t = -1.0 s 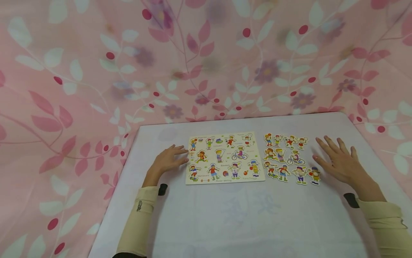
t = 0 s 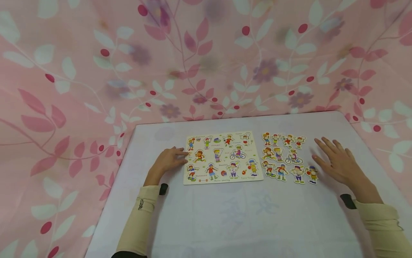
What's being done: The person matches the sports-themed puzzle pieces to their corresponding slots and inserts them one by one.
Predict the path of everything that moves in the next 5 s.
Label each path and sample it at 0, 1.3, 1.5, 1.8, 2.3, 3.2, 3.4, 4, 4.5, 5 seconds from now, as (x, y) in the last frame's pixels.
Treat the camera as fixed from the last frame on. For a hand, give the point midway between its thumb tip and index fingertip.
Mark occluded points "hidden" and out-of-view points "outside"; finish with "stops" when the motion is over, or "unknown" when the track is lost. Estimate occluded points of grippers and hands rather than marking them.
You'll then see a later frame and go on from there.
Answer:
basketball player puzzle piece: (267, 139) (267, 139) (267, 139) (267, 139) (267, 138) (246, 136) (235, 138) (199, 141) (191, 142) (189, 144)
right hand: (315, 149) (280, 139) (274, 140) (268, 140) (265, 141) (246, 137) (234, 138) (199, 143) (190, 143) (189, 144)

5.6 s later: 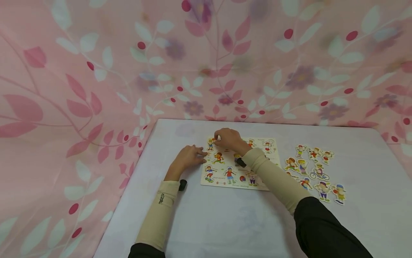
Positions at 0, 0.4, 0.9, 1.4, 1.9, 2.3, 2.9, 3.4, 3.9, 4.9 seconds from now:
badminton player puzzle piece: (301, 150) (301, 150) (301, 150) (301, 150) (301, 150) (302, 150) (301, 149) (288, 144) (262, 143) (229, 144)
right hand: (214, 142) (225, 144) (257, 148) (284, 149) (300, 151) (302, 153) (301, 151) (287, 146) (261, 145) (230, 145)

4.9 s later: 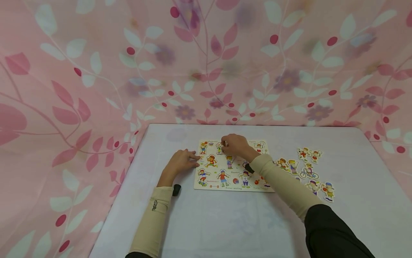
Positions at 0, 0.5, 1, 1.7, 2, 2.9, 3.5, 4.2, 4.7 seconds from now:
soccer player puzzle piece: (304, 153) (304, 153) (304, 153) (304, 153) (304, 153) (304, 153) (304, 153) (302, 151) (283, 148)
right hand: (222, 148) (219, 149) (223, 148) (244, 150) (256, 150) (296, 154) (307, 154) (305, 153) (284, 149)

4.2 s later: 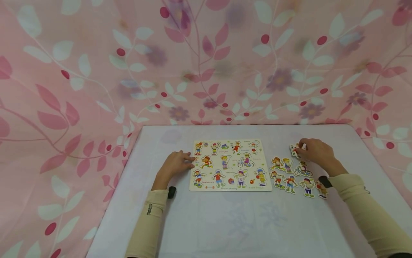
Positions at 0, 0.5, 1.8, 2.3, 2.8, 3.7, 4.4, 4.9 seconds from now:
soccer player puzzle piece: (295, 150) (277, 147) (236, 148) stops
right hand: (298, 151) (278, 148) (237, 147) (237, 148) (237, 148) (269, 149) (303, 154) (310, 156)

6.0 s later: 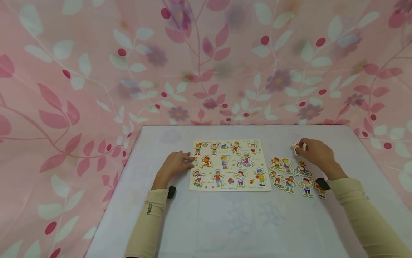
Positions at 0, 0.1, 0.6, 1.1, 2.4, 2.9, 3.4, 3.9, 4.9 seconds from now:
red-shirted athlete puzzle piece: (299, 148) (296, 147) (279, 146) (261, 145) (254, 148) stops
right hand: (298, 151) (295, 150) (277, 147) (261, 148) (256, 149) (262, 153) (273, 161) (277, 166) (278, 164)

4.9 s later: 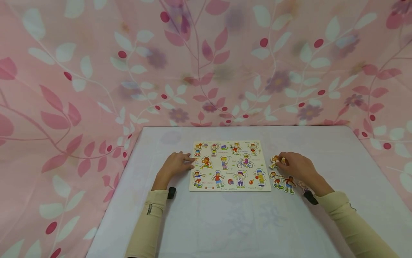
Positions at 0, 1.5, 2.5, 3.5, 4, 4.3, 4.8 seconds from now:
orange runner puzzle piece: (276, 161) (225, 157) (207, 161) stops
right hand: (277, 165) (224, 161) (207, 163) (215, 162) (231, 163) (243, 165) (265, 165)

